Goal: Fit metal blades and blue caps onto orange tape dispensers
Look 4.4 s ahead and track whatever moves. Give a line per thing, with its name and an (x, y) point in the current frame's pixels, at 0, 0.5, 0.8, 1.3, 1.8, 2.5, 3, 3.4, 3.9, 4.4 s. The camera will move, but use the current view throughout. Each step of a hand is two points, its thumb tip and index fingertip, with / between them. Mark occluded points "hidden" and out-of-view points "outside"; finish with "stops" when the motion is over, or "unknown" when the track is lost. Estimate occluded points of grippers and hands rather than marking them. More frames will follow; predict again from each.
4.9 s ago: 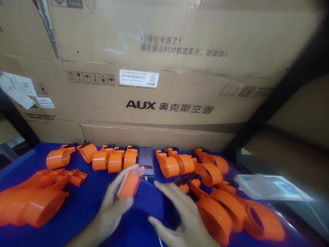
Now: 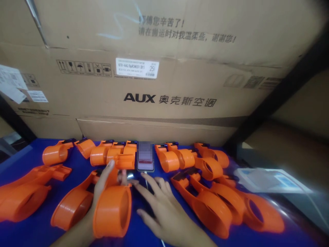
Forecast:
orange tape dispenser: hidden hidden hidden (135, 210) (141, 214) (140, 215) (139, 213) (138, 214) (138, 215) (137, 221)
serrated metal blade: (133, 183) (133, 181) (139, 181) (163, 172) (164, 173) (166, 174) (165, 175) (165, 176) (161, 175) (154, 182)
right hand: (143, 209)/(135, 184) (142, 201)/(135, 186) (150, 188)/(139, 185) (172, 171)/(176, 172) (174, 172)/(181, 173) (174, 172)/(185, 182) (175, 176)/(188, 190) (175, 174)/(189, 189) (170, 178)/(172, 171) (164, 189)/(155, 172)

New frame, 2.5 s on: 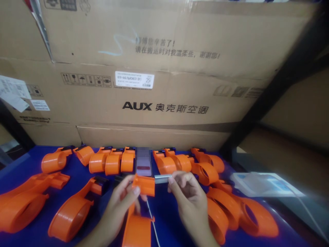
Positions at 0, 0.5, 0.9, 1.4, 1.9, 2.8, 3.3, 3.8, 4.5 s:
orange tape dispenser: (138, 221) (136, 219) (135, 220) (136, 221) (134, 226) hidden hidden (116, 205) (129, 212)
serrated metal blade: (162, 179) (162, 179) (161, 181) (158, 180) (151, 187) hidden hidden (126, 159) (134, 165)
dark metal blade cover: hidden hidden hidden hidden hidden hidden (127, 176) (134, 170) (147, 160)
left hand: (140, 185)/(143, 176) (139, 183)/(141, 173) (141, 184)/(144, 177) (140, 186)/(146, 186) (143, 195)/(151, 201) unknown
right hand: (170, 176)/(181, 186) (171, 180)/(183, 194) (171, 179)/(184, 193) (166, 183)/(168, 176) (160, 193)/(153, 177) (146, 205)/(140, 199) (139, 197)/(133, 186) (132, 179)/(133, 174) (152, 166)/(152, 161)

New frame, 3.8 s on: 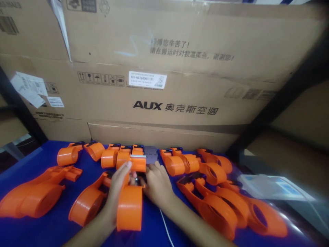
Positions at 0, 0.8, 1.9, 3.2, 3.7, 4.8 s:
orange tape dispenser: (130, 200) (142, 207) (133, 203) (150, 216) (147, 214) (146, 213)
serrated metal blade: (138, 156) (146, 163) (138, 159) (149, 170) (147, 168) (144, 166)
dark metal blade cover: (146, 168) (159, 158) (138, 163) (150, 174) (148, 172) (145, 171)
small blue cap: hidden hidden hidden (168, 172) (164, 174) (155, 173)
left hand: (132, 164)/(131, 171) (143, 170)/(142, 167) (136, 170)/(134, 172) (152, 181)/(151, 174) (149, 177)/(148, 176) (147, 174)/(146, 174)
right hand: (141, 176)/(142, 172) (164, 164)/(163, 160) (154, 207)/(153, 193) (168, 168)/(161, 172) (164, 172)/(164, 170) (158, 180)/(157, 179)

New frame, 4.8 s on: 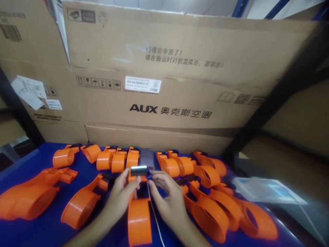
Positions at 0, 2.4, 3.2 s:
orange tape dispenser: (139, 213) (127, 206) (133, 215)
small blue cap: (149, 174) (121, 163) (133, 180)
left hand: (141, 175)/(140, 175) (121, 164)/(135, 169) (134, 179)/(144, 174)

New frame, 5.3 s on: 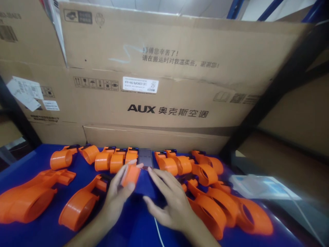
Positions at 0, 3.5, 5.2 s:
orange tape dispenser: (131, 180) (195, 222) (195, 222)
orange tape dispenser: (33, 200) (65, 190) hidden
left hand: (134, 180)/(133, 164) (75, 197)/(72, 170) unknown
right hand: (150, 194)/(149, 170) (141, 214)/(137, 193) (144, 202)/(131, 187)

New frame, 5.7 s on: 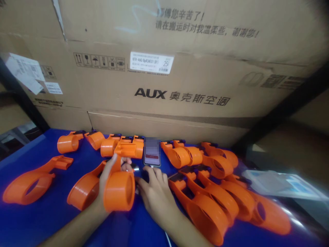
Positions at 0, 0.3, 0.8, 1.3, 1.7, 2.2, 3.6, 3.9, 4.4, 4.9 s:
orange tape dispenser: (119, 184) (118, 186) (109, 183) (112, 190) (112, 191) (114, 192) (139, 204) (141, 205) (148, 208) (149, 210)
serrated metal blade: (138, 186) (139, 189) (141, 187) hidden hidden hidden (170, 165) (170, 166) (174, 167) (162, 169)
left hand: (119, 154)/(125, 156) (116, 155)/(121, 158) (108, 149)/(118, 162) (111, 154)/(121, 165) (112, 153)/(123, 167) (114, 154)/(124, 169) (144, 172)/(146, 174) (145, 172)/(147, 173) (150, 177)/(152, 173) (152, 182)/(155, 172)
right hand: (141, 185)/(137, 179) (145, 193)/(136, 184) outside/(113, 240) (143, 204)/(137, 176) (146, 191)/(138, 178) (146, 192)/(137, 181) (175, 163)/(182, 163) (174, 164)/(181, 164) (174, 164)/(172, 161) (166, 171)/(161, 155)

